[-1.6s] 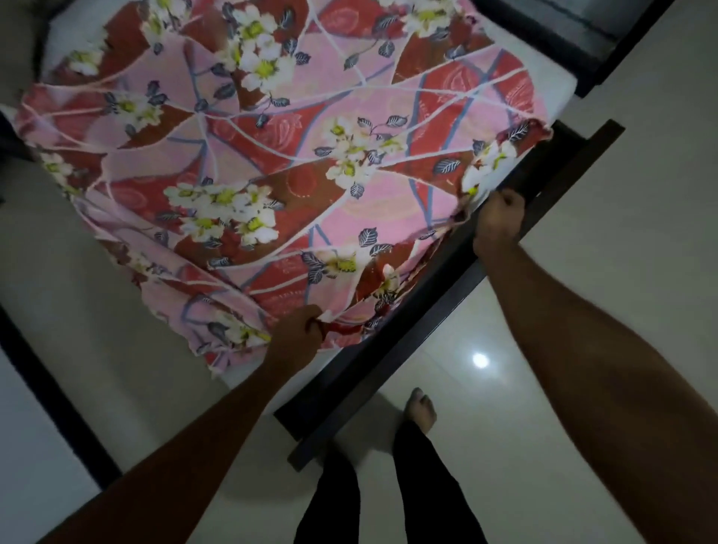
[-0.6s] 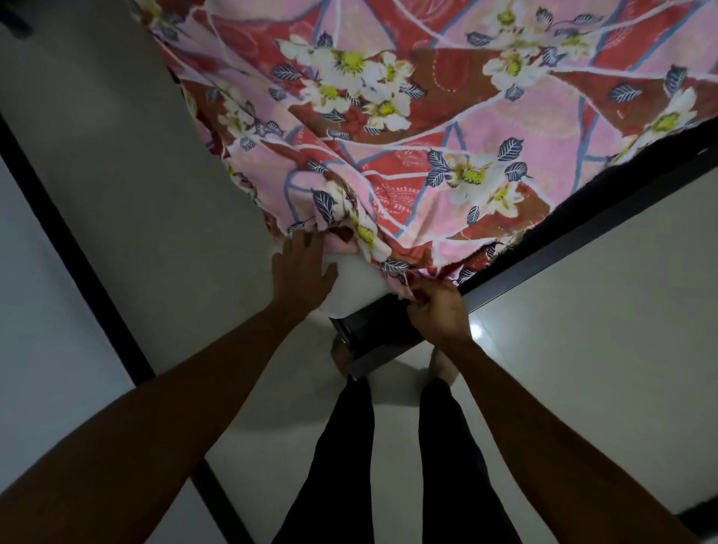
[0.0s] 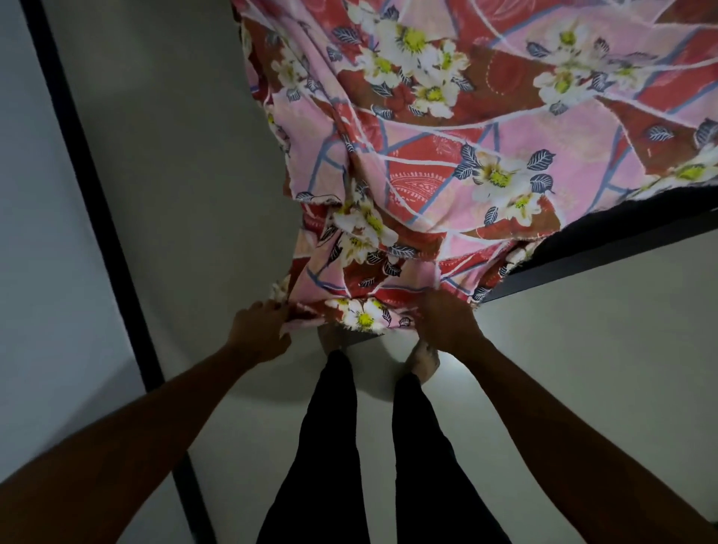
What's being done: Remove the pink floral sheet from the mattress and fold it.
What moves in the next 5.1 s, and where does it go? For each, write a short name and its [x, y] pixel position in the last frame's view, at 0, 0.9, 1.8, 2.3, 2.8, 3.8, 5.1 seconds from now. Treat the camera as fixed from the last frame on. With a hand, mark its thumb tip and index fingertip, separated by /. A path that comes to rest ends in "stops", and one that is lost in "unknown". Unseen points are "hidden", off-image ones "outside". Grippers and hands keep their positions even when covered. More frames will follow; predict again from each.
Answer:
pink floral sheet: [460, 123] [463, 117] [456, 127] [516, 95] [562, 1] outside outside
left hand: [286, 341]/[284, 319] [291, 228]/[312, 211] [311, 333]/[292, 344] [402, 322]/[394, 322] [658, 191]/[654, 184] outside outside
right hand: [419, 317]/[408, 303] [401, 229]/[398, 226] [390, 308]/[399, 305] [469, 308]/[461, 303] outside/[715, 188] outside outside

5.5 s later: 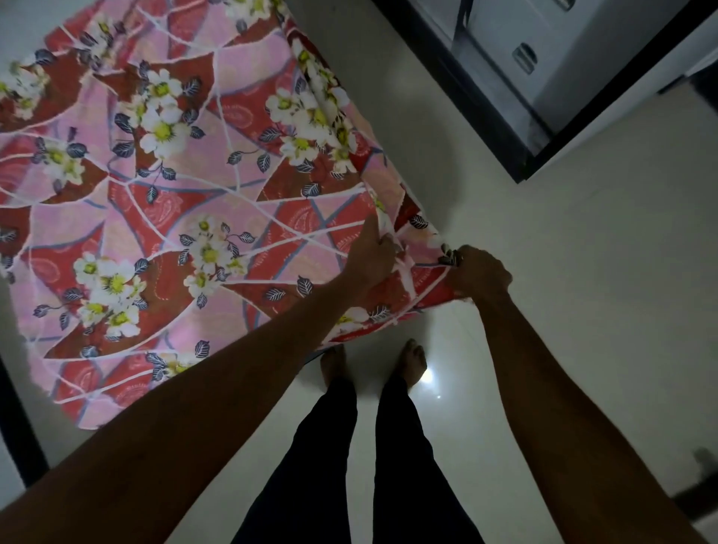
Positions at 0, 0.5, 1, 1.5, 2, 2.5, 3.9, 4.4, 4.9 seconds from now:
pink floral sheet: [185, 202] [212, 180] [224, 171] [230, 185] [231, 207] [208, 233] [134, 219] [44, 190] outside
left hand: [386, 237]/[380, 214] [394, 240]/[395, 234] [432, 221]/[427, 227] [406, 316]/[407, 285] [401, 326]/[418, 300] [266, 343]/[263, 337] [36, 315]/[45, 304] outside outside
right hand: [441, 270]/[454, 262] [395, 278]/[403, 266] [469, 286]/[468, 283] [502, 301]/[492, 315] [476, 286]/[484, 271] [393, 250]/[429, 235] [73, 315]/[81, 288] [18, 234]/[33, 211] outside

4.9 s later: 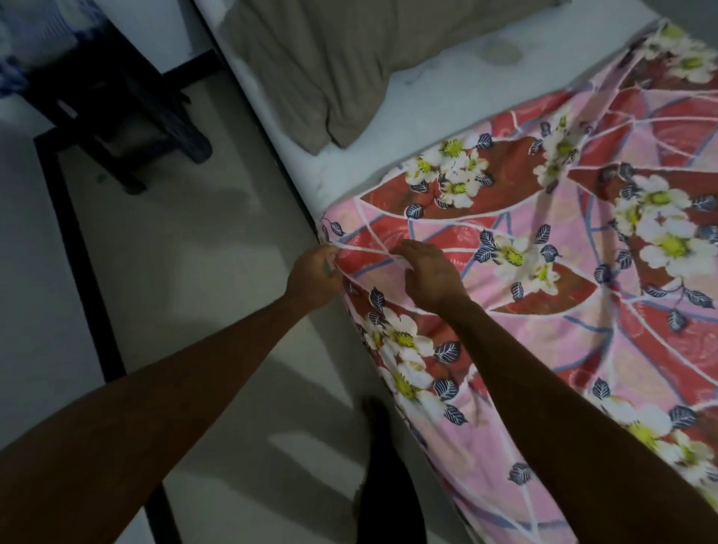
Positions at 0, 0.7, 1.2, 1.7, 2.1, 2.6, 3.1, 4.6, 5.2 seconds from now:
pink floral sheet: [555, 258] [518, 235] [623, 393] outside outside outside outside outside outside
left hand: [347, 267]/[339, 258] [333, 224]/[328, 225] [379, 327]/[365, 331] outside outside outside outside outside outside
right hand: [410, 274]/[396, 254] [385, 187]/[390, 190] [454, 290]/[454, 287] [619, 529]/[654, 520] outside outside outside outside outside

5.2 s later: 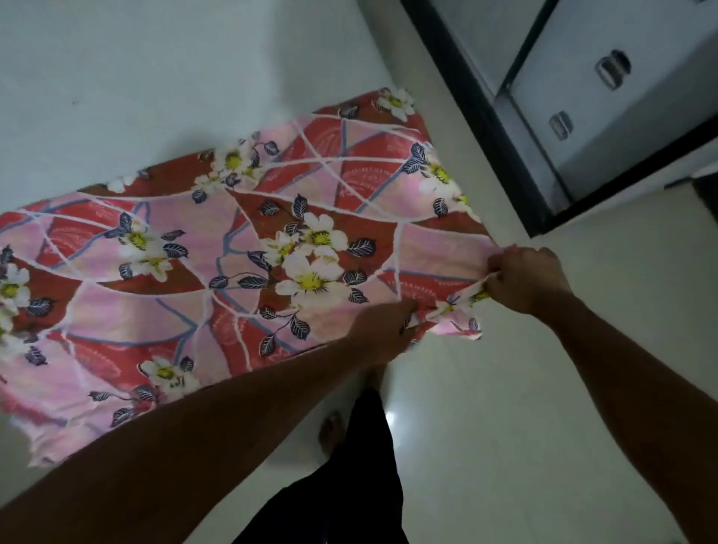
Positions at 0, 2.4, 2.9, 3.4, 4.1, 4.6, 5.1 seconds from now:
pink floral sheet: [247, 264] [321, 224] [208, 265] [66, 316] [53, 314] [95, 308] [103, 300]
right hand: [489, 278]/[494, 279] [446, 252]/[448, 240] [335, 295]/[346, 292] outside/[8, 367] outside [50, 201]/[71, 191] [54, 188]/[71, 172]

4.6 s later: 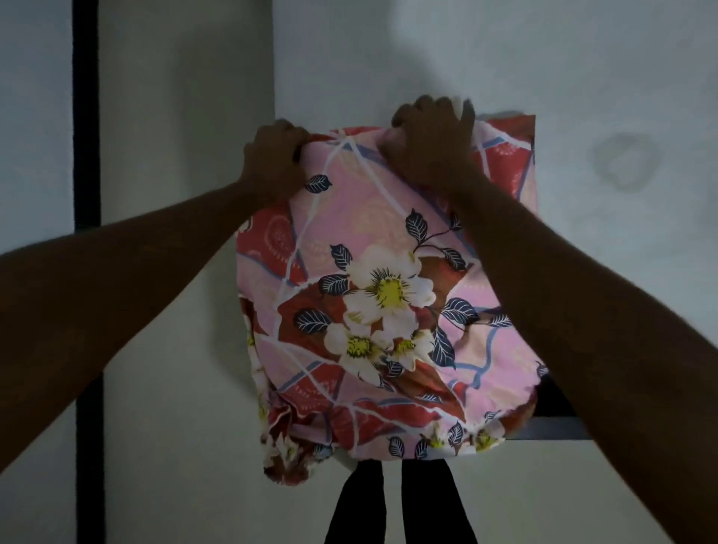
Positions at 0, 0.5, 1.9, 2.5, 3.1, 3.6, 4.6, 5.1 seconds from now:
pink floral sheet: [387, 286] [392, 277] [416, 286] [416, 295] [536, 355] [681, 331] [538, 304] [525, 305]
left hand: [304, 167]/[316, 145] [288, 127]/[287, 99] [544, 277]/[548, 232] [496, 289]/[542, 276] [629, 209]/[641, 190] outside [418, 173]/[426, 139] [574, 181]/[596, 155]
right hand: [389, 136]/[400, 125] [399, 118]/[411, 98] [532, 420]/[524, 421] [497, 404]/[495, 381] outside outside [455, 426]/[485, 369] [631, 284]/[647, 267]

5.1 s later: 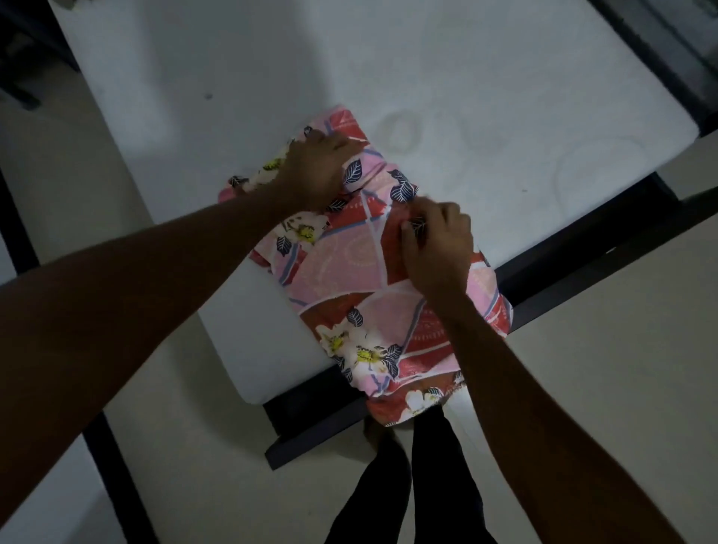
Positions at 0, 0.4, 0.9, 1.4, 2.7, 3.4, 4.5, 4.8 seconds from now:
pink floral sheet: [365, 269] [371, 271] [366, 258] [370, 262] [381, 263] [366, 261] [366, 354] [317, 251]
left hand: [343, 173]/[351, 149] [336, 128]/[334, 131] [299, 98]/[298, 105] [342, 134]/[330, 129] [354, 169]/[344, 159] [358, 325]/[306, 330] [328, 410]/[347, 403] [215, 262]/[219, 252]
right hand: [409, 220]/[419, 202] [416, 177]/[420, 186] [429, 196]/[433, 204] [465, 238]/[469, 254] [530, 325]/[513, 340] [453, 303]/[471, 266] [454, 385]/[451, 341] [349, 175]/[339, 176]

